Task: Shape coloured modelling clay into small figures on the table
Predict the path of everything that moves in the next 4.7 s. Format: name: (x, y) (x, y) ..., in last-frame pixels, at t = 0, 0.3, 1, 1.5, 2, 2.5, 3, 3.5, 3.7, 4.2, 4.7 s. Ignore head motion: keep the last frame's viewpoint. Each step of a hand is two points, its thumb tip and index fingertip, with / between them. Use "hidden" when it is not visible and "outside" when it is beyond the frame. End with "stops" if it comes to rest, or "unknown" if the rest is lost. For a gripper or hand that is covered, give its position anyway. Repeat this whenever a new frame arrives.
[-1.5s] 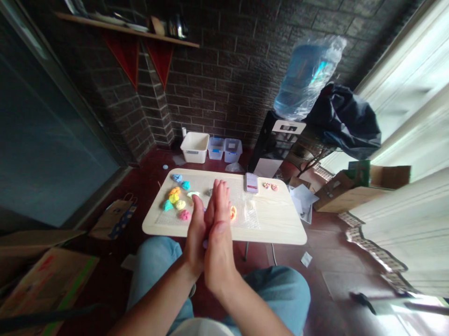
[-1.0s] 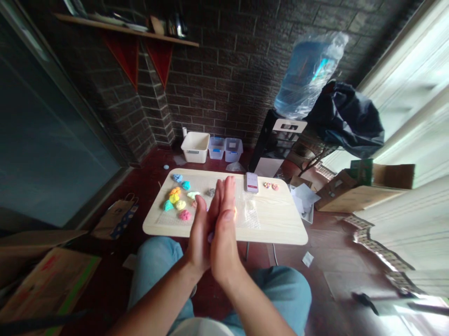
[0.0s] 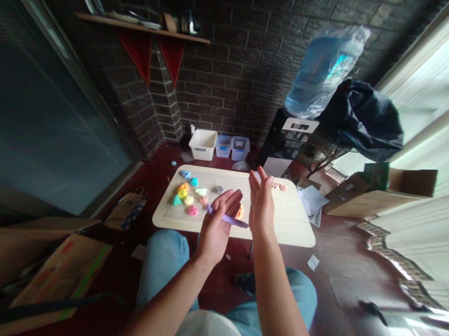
purple clay rope: (230, 219) (218, 212) (225, 218) (225, 220) (225, 221) (233, 214) (232, 215) (230, 217) stops
left hand: (222, 201)/(232, 191) (199, 189)/(213, 182) (229, 223)/(227, 215) (230, 229)/(229, 215) (230, 226)/(229, 220) (218, 215)/(216, 203) (217, 214)/(214, 205) (218, 216)/(214, 208) (222, 220)/(220, 212) (225, 222)/(223, 214) (225, 223)/(224, 208)
right hand: (271, 178)/(259, 167) (231, 216)/(230, 207) (235, 227)/(234, 220) (236, 230)/(235, 222) (236, 232)/(234, 224) (245, 222)/(244, 219) (235, 226)/(236, 215) (237, 225)/(236, 219) (234, 227)/(234, 221) stops

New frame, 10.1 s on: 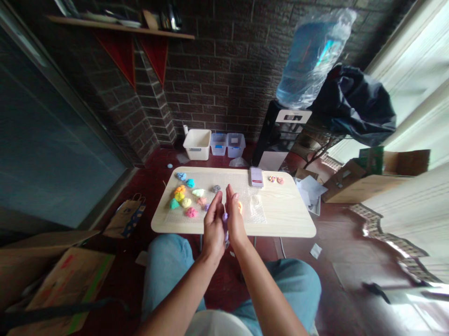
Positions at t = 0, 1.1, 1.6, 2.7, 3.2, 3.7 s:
purple clay rope: (226, 227) (224, 230) (225, 230) (222, 216) (229, 217) (236, 217)
left hand: (224, 204)/(222, 195) (207, 193)/(224, 179) (232, 219)/(232, 198) (218, 206)/(226, 191) (194, 192)/(216, 179) unknown
right hand: (237, 193)/(228, 185) (236, 192)/(238, 176) (256, 180)/(252, 169) (251, 190)/(242, 177) (218, 197)/(224, 173) (246, 188)/(240, 167)

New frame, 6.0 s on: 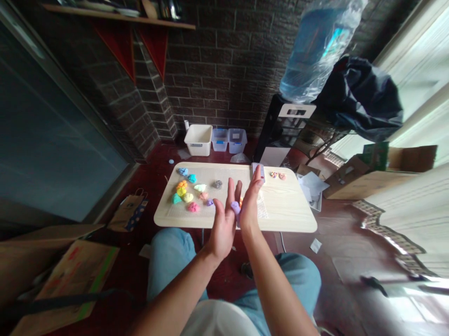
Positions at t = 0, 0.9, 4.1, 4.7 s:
purple clay rope: (236, 210) (223, 207) (244, 221) (224, 207)
left hand: (217, 197)/(235, 182) (196, 190)/(210, 181) (238, 213)/(243, 196) (213, 193)/(226, 187)

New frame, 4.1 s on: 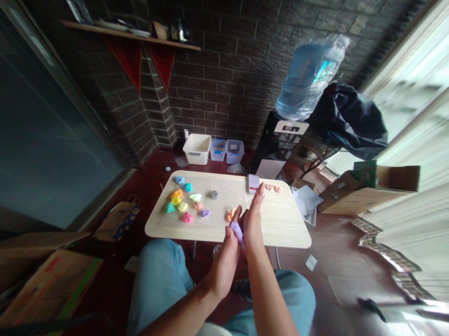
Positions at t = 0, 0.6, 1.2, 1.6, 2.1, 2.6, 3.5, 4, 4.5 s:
purple clay rope: (238, 233) (219, 218) (268, 224) (277, 233) (264, 229) (251, 234) (241, 234) (241, 232) (233, 225)
linked orange clay rings: (231, 216) (231, 216) (231, 216) (237, 216) (238, 215) (227, 227) (226, 235) (226, 232) (222, 224)
left hand: (232, 225)/(237, 208) (208, 204)/(221, 198) (232, 211)/(231, 210) (239, 209)/(235, 207) (233, 209)/(232, 212) (227, 217)/(228, 216) (230, 227)/(224, 220) (223, 221)/(224, 222) (221, 219)/(220, 218)
right hand: (261, 194)/(263, 183) (232, 230)/(233, 225) (278, 233)/(278, 230) (284, 241)/(285, 238) (270, 237)/(271, 233) (257, 244)/(260, 238) (245, 242)/(242, 235) (244, 242)/(242, 236) (245, 236)/(249, 228)

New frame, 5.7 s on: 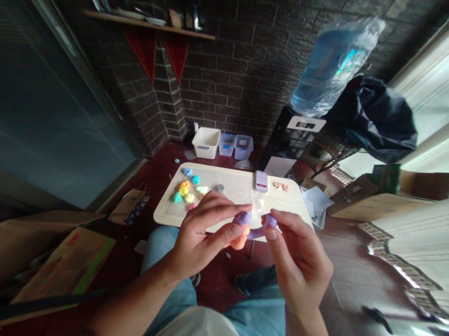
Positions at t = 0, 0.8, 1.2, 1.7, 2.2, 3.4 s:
purple clay rope: (256, 231) (257, 239) (255, 238) (255, 239) (244, 196) (253, 199)
linked orange clay rings: (239, 238) (241, 247) (239, 250) (241, 250) (240, 220) (240, 214)
left hand: (240, 226)/(252, 207) (240, 233)/(257, 224) (235, 234)/(256, 226) (240, 234)/(257, 227) (236, 189)/(242, 191) (247, 219)/(241, 201)
right hand: (267, 232)/(274, 216) (273, 251)/(267, 233) (271, 251)/(261, 232) (268, 248)/(261, 224) (269, 208)/(262, 192) (259, 201)/(254, 201)

